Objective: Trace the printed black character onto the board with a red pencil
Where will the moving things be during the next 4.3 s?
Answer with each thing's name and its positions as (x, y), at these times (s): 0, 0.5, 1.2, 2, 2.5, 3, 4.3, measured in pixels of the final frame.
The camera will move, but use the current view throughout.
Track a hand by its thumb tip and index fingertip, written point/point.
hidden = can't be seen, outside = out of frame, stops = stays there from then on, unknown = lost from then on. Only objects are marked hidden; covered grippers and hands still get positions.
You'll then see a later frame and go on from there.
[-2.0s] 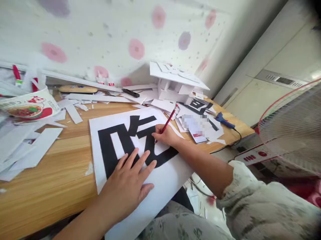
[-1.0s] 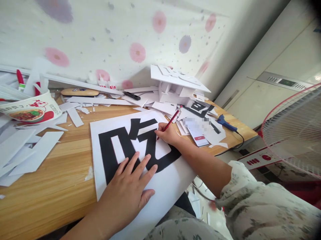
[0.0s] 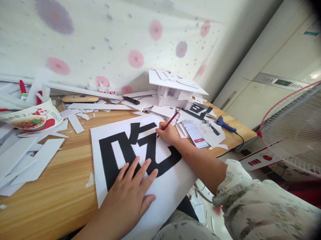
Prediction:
red pencil: (168, 123) (167, 121) (168, 119) (183, 123) (174, 136) (172, 137) (151, 125)
right hand: (157, 131)/(162, 132) (156, 128)/(162, 129) (158, 125)/(161, 126) (164, 121)/(170, 126) (159, 135)/(165, 141) (158, 135)/(163, 140) (138, 132)/(144, 134)

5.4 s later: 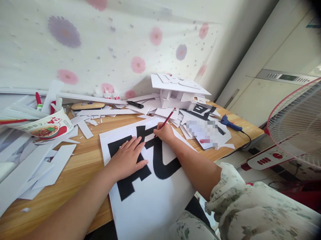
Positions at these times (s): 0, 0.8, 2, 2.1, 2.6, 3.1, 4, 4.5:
red pencil: (165, 123) (170, 121) (153, 124) (153, 124) (155, 123) (154, 123) (157, 120) (162, 118)
left hand: (147, 160)/(145, 143) (146, 160)/(144, 145) (147, 161)/(143, 148) (146, 161)/(144, 148) (146, 160)/(144, 148) (146, 161)/(144, 149) (137, 145)/(146, 137) (137, 145)/(146, 137)
right hand: (156, 131)/(158, 132) (164, 128)/(165, 128) (143, 133)/(148, 134) (144, 132)/(148, 133) (144, 130)/(148, 132) (145, 130)/(148, 131) (149, 129)/(151, 130) (153, 127)/(155, 128)

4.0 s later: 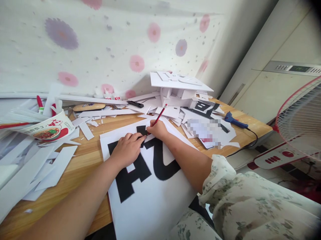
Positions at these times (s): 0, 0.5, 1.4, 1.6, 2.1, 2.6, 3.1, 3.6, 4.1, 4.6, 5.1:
red pencil: (156, 120) (162, 118) (171, 114) (172, 113) (173, 114) (170, 115) (172, 115) (171, 116) (172, 114) (174, 115) (158, 117)
right hand: (149, 129)/(151, 130) (154, 127)/(155, 128) (163, 123)/(164, 123) (165, 123)/(166, 122) (165, 120)/(167, 121) (160, 119)/(164, 121) (162, 118)/(164, 120) (160, 120)/(164, 121) (161, 118)/(163, 121) (162, 113)/(164, 118) (145, 124)/(151, 125)

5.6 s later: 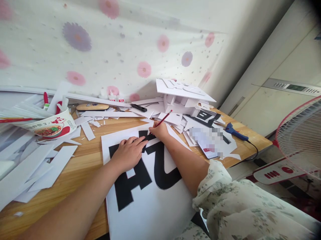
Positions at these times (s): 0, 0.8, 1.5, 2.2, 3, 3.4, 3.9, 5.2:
red pencil: (160, 122) (170, 118) (173, 118) (164, 125) (162, 125) (162, 125) (161, 124) (155, 124)
right hand: (151, 129)/(154, 130) (162, 126)/(162, 126) (162, 118)/(164, 123) (152, 129)/(156, 129) (153, 128)/(155, 129) (153, 127)/(155, 128) (149, 123)/(151, 125) (141, 124)/(143, 127)

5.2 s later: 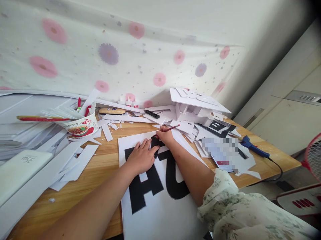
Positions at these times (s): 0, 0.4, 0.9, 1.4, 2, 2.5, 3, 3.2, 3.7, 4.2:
red pencil: (168, 130) (169, 129) (170, 128) (173, 128) (168, 131) (167, 132) (168, 131) (168, 131) (168, 139) (169, 139)
left hand: (152, 155)/(158, 147) (151, 155)/(158, 147) (151, 154)/(158, 147) (151, 154)/(158, 147) (151, 150)/(151, 142) (150, 147)/(149, 142) (151, 149)/(150, 144) stops
right hand: (155, 129)/(156, 132) (157, 129)/(158, 130) (161, 129)/(162, 130) (163, 125)/(164, 128) (156, 133)/(159, 135) (154, 132)/(157, 135) (154, 133)/(157, 137) (155, 135)/(159, 138) (157, 140)/(161, 142) (158, 142)/(160, 144)

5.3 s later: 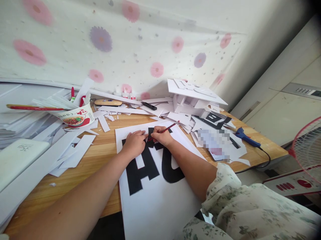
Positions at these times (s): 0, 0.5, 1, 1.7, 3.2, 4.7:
red pencil: (162, 131) (163, 130) (163, 128) (162, 130) (162, 130) (144, 126)
left hand: (147, 141)/(148, 135) (147, 141)/(148, 135) (144, 139)/(145, 135) (143, 145)/(140, 134) (145, 146)/(142, 135) (129, 153)/(134, 144)
right hand: (152, 135)/(155, 136) (151, 135)/(155, 136) (151, 134)/(155, 135) (151, 134)/(155, 135) (151, 136)/(156, 136) (133, 130)/(138, 131)

